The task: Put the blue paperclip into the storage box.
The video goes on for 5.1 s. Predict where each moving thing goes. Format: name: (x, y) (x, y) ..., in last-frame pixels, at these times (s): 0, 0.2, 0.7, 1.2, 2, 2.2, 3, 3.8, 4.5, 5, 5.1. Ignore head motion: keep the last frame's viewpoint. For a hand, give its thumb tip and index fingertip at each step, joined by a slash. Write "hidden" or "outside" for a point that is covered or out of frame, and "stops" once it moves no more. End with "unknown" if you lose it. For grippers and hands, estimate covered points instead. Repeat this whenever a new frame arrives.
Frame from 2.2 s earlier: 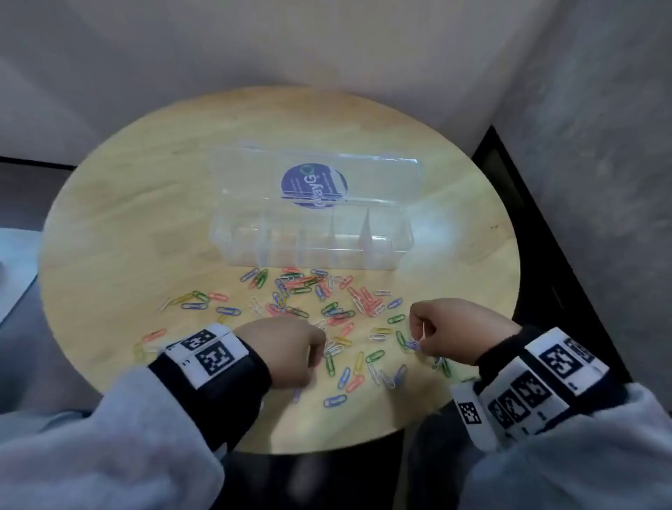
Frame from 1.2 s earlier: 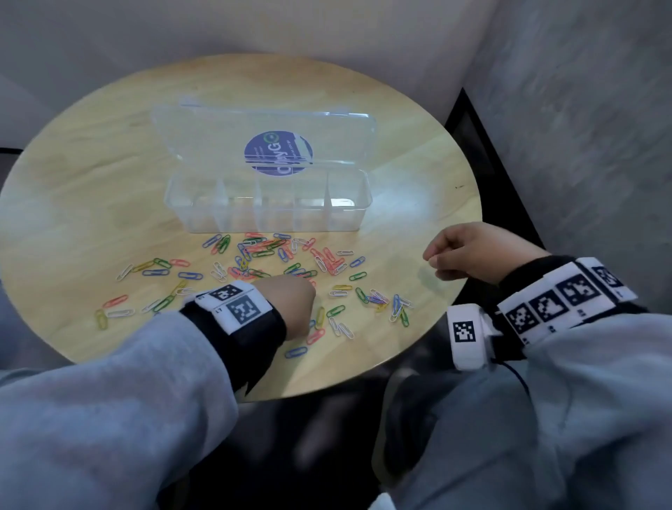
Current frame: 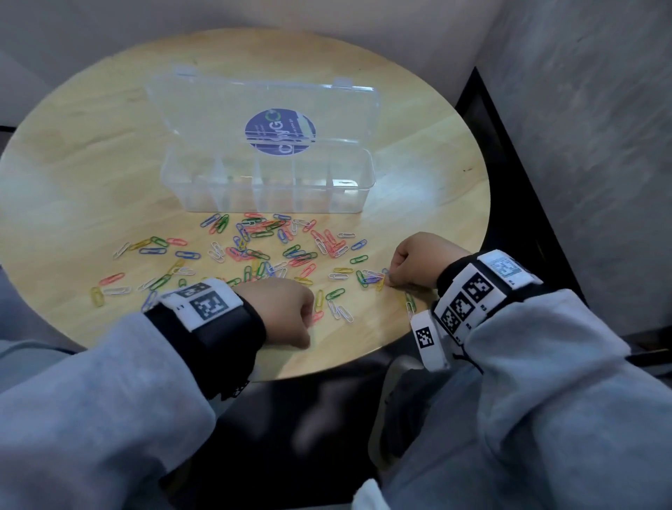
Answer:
bunch of blue paperclips: hidden hidden hidden (278, 273) hidden hidden (235, 257) (252, 243) hidden hidden hidden
bunch of blue paperclips: hidden hidden hidden hidden hidden (394, 265) hidden (376, 234) (366, 224) (359, 218) (359, 210)
left hand: (308, 337)/(303, 326) (301, 333)/(299, 328) (292, 310)/(286, 311) (293, 265)/(289, 256) (261, 324)/(247, 318) (259, 323)/(249, 315) (256, 244)/(259, 233) (257, 226)/(276, 216) (285, 240)/(298, 239) (298, 264)/(298, 246) (301, 261)/(300, 244)
right hand: (385, 281)/(395, 280) (403, 277)/(416, 268) (389, 305)/(409, 298) (381, 268)/(394, 269) (385, 261)/(374, 253) (387, 259)/(374, 266) (365, 276)/(362, 277) (363, 224)/(364, 216) (373, 244)/(363, 243) (365, 225)/(373, 220) (368, 217)/(374, 209)

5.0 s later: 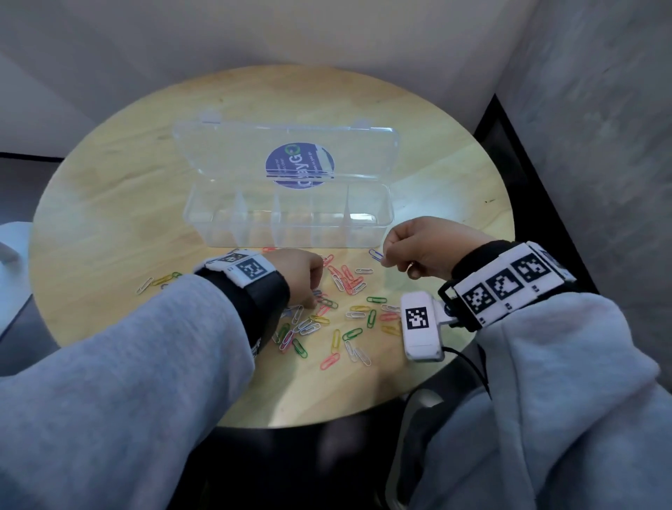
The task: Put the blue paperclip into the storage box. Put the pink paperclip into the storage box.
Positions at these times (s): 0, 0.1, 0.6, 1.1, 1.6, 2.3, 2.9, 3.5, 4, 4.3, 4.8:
bunch of blue paperclips: hidden hidden hidden (311, 219) (354, 198) (365, 220) stops
bunch of blue paperclips: (377, 256) (378, 248) (409, 228) (395, 203) (366, 221) stops
left hand: (315, 301)/(315, 283) (318, 298)/(317, 281) (313, 291)/(314, 293) (331, 208)/(329, 201) (380, 160)/(380, 174) (317, 275)/(330, 270) (326, 262)/(344, 265) (324, 278)/(325, 281) (310, 267)/(327, 271) (325, 286)/(319, 287) (325, 312)/(314, 305)
right hand: (384, 264)/(392, 261) (386, 256)/(393, 250) (396, 220)/(387, 218) (394, 189)/(384, 179) (412, 213)/(402, 212) (396, 281)/(388, 276) (372, 284)/(355, 282) (362, 289)/(353, 280) (368, 293)/(362, 291) (369, 293)/(356, 292) (383, 281)/(380, 280)

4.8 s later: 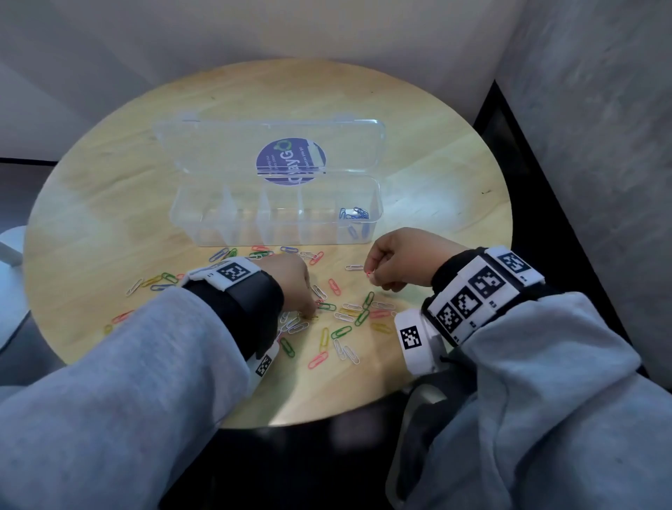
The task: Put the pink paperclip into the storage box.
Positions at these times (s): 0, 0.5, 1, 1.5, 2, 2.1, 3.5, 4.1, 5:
bunch of pink paperclips: hidden hidden hidden hidden (288, 284) (289, 298) hidden (255, 285) hidden
bunch of pink paperclips: (372, 277) hidden hidden hidden (376, 263) hidden hidden (351, 324) hidden
left hand: (314, 311)/(303, 304) (311, 309)/(307, 300) (314, 311)/(311, 308) (298, 272)/(293, 260) (316, 263)/(307, 277) (336, 272)/(309, 294) (306, 347)/(308, 347) (277, 273)/(296, 277) (282, 337)/(274, 334)
right hand: (372, 278)/(368, 277) (382, 310)/(370, 308) (377, 311)/(371, 312) (356, 274)/(356, 271) (353, 244)/(358, 256) (350, 259)/(367, 266) (351, 299)/(351, 299) (352, 310)/(345, 329) (337, 349)/(333, 348)

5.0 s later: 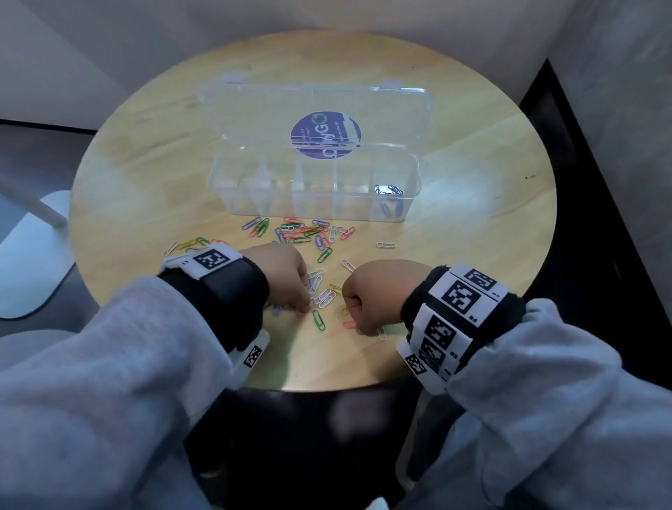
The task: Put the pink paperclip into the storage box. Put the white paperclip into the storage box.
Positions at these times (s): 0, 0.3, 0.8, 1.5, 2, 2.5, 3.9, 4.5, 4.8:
bunch of pink paperclips: hidden hidden hidden (295, 193) (341, 152) (364, 191) stops
bunch of pink paperclips: hidden hidden (379, 242) (387, 195) (357, 195) stops
left hand: (311, 306)/(303, 303) (299, 291)/(298, 284) (307, 304)/(310, 300) (308, 192)/(303, 177) (348, 138)/(360, 135) (360, 203)/(374, 195) (357, 266)/(369, 256) (372, 312)/(398, 312) (376, 320)/(394, 316)
right hand: (365, 323)/(361, 322) (371, 323)/(363, 324) (386, 252)/(398, 243) (395, 197)/(371, 182) (384, 165)/(363, 145) (413, 212)/(413, 219) (405, 245)/(392, 245) (453, 297)/(473, 294) (438, 301)/(478, 300)

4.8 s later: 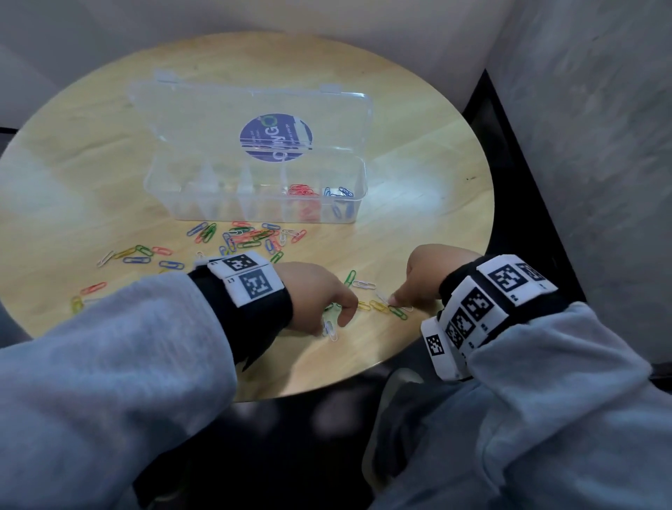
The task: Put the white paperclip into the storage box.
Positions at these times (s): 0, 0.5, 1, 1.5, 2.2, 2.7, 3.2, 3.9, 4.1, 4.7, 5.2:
bunch of white paperclips: hidden hidden (303, 273) hidden hidden (280, 251) hidden hidden hidden (255, 252) hidden
bunch of white paperclips: hidden hidden (409, 269) hidden hidden (390, 265) (375, 260) (354, 252) (371, 251) hidden hidden
left hand: (326, 322)/(345, 317) (329, 323)/(326, 318) (322, 277)/(316, 260) (343, 311)/(331, 299) (321, 317)/(318, 319) (288, 237)/(289, 237) (326, 293)/(328, 284) (311, 298)/(311, 296) (294, 272)/(291, 264) (265, 243)/(277, 245) (267, 271)/(261, 273)
right hand: (387, 300)/(422, 297) (395, 297)/(402, 296) (397, 263)/(395, 269) (386, 294)/(391, 280) (364, 285)/(370, 278) (368, 259)/(372, 252) (350, 272)/(360, 268) (357, 258)/(356, 252) (353, 244)/(341, 250) (340, 279)/(338, 270) (334, 290)/(330, 283)

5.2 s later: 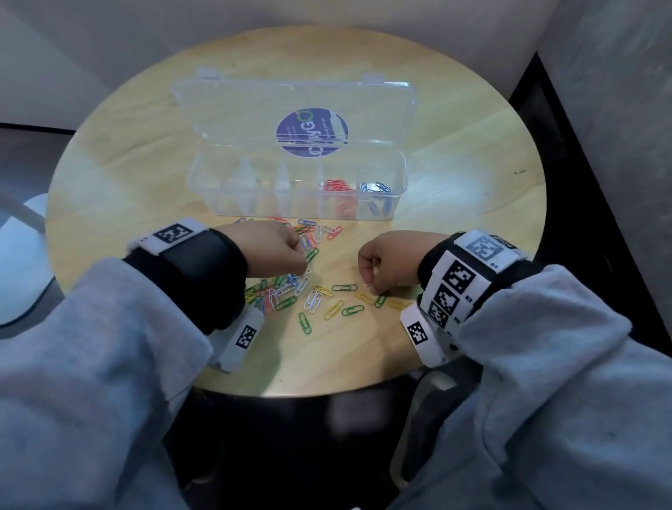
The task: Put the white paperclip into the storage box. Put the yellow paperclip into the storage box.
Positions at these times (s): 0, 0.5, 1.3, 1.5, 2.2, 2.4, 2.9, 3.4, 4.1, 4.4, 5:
bunch of white paperclips: hidden hidden (231, 243) (221, 241) (238, 232) (237, 236) (232, 232) (239, 200) hidden hidden (302, 188)
bunch of white paperclips: hidden hidden (368, 253) (350, 251) hidden hidden hidden (340, 212) hidden hidden (302, 191)
left hand: (305, 268)/(298, 269) (321, 303)/(306, 292) (242, 231)/(238, 230) (224, 225)/(215, 225) (240, 223)/(239, 217) (243, 222)/(243, 218) (235, 218)/(239, 214) (222, 167)/(245, 175) (283, 84)/(310, 120) (314, 163)/(311, 177) (339, 312)/(325, 287)
right hand: (371, 289)/(367, 281) (368, 263)/(377, 259) (354, 240)/(334, 248) (342, 238)/(323, 238) (307, 290)/(293, 272) (311, 282)/(301, 282) (315, 261)/(318, 263) (331, 204)/(307, 196) (321, 139)/(306, 142) (383, 180)/(371, 183) (430, 308)/(440, 296)

